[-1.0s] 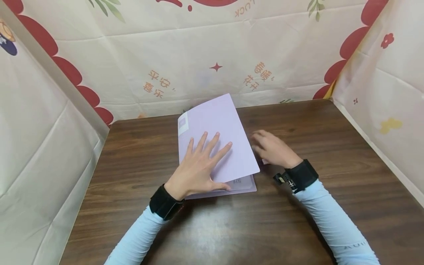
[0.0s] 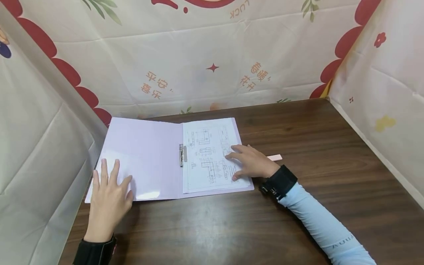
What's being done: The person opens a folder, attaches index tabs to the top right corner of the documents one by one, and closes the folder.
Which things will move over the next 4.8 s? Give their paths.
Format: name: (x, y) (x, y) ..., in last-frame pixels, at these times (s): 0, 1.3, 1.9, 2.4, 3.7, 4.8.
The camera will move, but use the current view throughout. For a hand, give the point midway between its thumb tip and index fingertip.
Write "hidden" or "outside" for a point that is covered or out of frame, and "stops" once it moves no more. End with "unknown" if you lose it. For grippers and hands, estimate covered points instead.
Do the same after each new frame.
pink index tab: hidden hidden (271, 158) (271, 158) (264, 142) (231, 121)
left hand: (137, 184) (243, 167) (270, 171) (270, 171) (241, 169) (231, 171)
right hand: (236, 169) (273, 159) (278, 154) (281, 156) (267, 140) (235, 118)

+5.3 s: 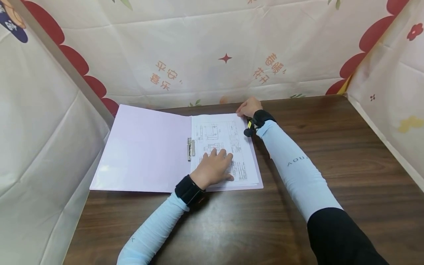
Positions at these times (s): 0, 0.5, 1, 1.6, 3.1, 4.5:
white technical drawing sheet: (222, 148) (222, 148) (222, 148) (222, 148) (206, 141) (167, 146)
pink index tab: (241, 116) hidden hidden (248, 115) (220, 97) (148, 109)
left hand: (239, 168) (240, 169) (239, 168) (239, 169) (196, 172) (204, 168)
right hand: (245, 113) (250, 114) (249, 108) (250, 170) (250, 168) (250, 166)

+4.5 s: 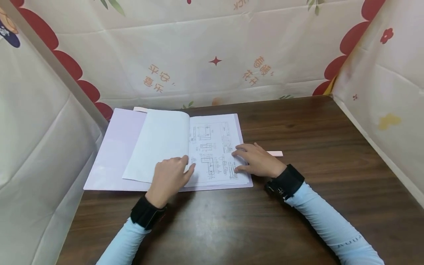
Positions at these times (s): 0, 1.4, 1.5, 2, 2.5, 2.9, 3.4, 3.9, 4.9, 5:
pink index tab: hidden (271, 152) (272, 150) (272, 151) (290, 146) (285, 131) (252, 125) (233, 116) stops
left hand: (197, 166) (269, 161) (269, 162) (268, 162) (269, 163) (268, 165) (249, 168) (241, 172) stops
right hand: (241, 164) (277, 149) (279, 148) (281, 149) (296, 144) (293, 133) (258, 124) (239, 113) stops

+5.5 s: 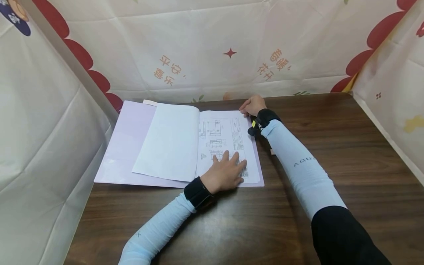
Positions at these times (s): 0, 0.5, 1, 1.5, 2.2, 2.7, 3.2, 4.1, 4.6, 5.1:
white technical drawing sheet: (226, 145) (226, 145) (226, 145) (226, 145) (226, 146) (226, 145) (228, 137) (171, 142) stops
pink index tab: (244, 112) (247, 112) (250, 111) (254, 111) (254, 111) (254, 111) (253, 105) (153, 102) stops
left hand: (252, 171) (251, 171) (252, 172) (249, 171) (239, 180) (234, 174) (219, 167) (167, 180) (189, 175) (244, 157)
right hand: (248, 110) (252, 109) (252, 106) (257, 155) (260, 167) (258, 159) (257, 171) (257, 171) (256, 169) (286, 150)

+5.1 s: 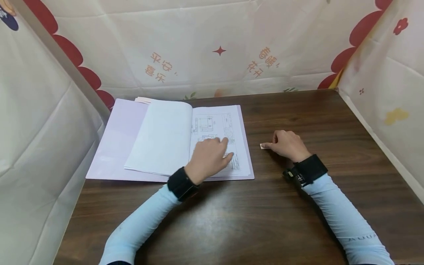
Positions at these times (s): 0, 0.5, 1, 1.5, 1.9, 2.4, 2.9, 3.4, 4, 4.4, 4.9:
pink index tab: hidden (270, 144) (271, 145) (278, 141) (290, 137) (292, 133) (272, 127) (241, 111) (235, 108) (235, 109) hidden
left hand: (235, 151) (270, 155) (269, 159) (269, 160) (268, 160) (267, 156) (240, 157) (238, 161) unknown
right hand: (275, 145) (278, 142) (280, 143) (283, 142) (294, 136) (295, 131) (275, 127) (247, 108) (240, 106) (240, 107) (244, 107)

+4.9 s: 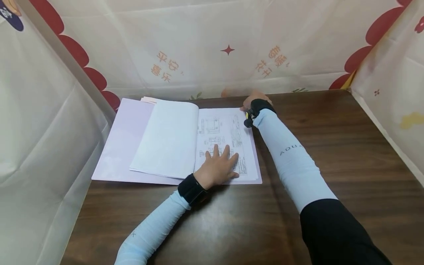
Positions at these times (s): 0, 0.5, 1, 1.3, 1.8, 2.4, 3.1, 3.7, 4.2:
white technical drawing sheet: (225, 143) (225, 143) (225, 143) (225, 143) (224, 143) (225, 140) (192, 129) (172, 142) (170, 140)
pink index tab: hidden hidden hidden (252, 108) (252, 108) (252, 108) (186, 73) (151, 101) (152, 104)
left hand: (245, 164) (245, 165) (244, 165) (240, 165) (241, 167) (223, 171) (189, 174) (173, 181) (203, 173)
right hand: (252, 107) (252, 102) (245, 105) (247, 139) (253, 163) (255, 140) (249, 164) (249, 163) (250, 154)

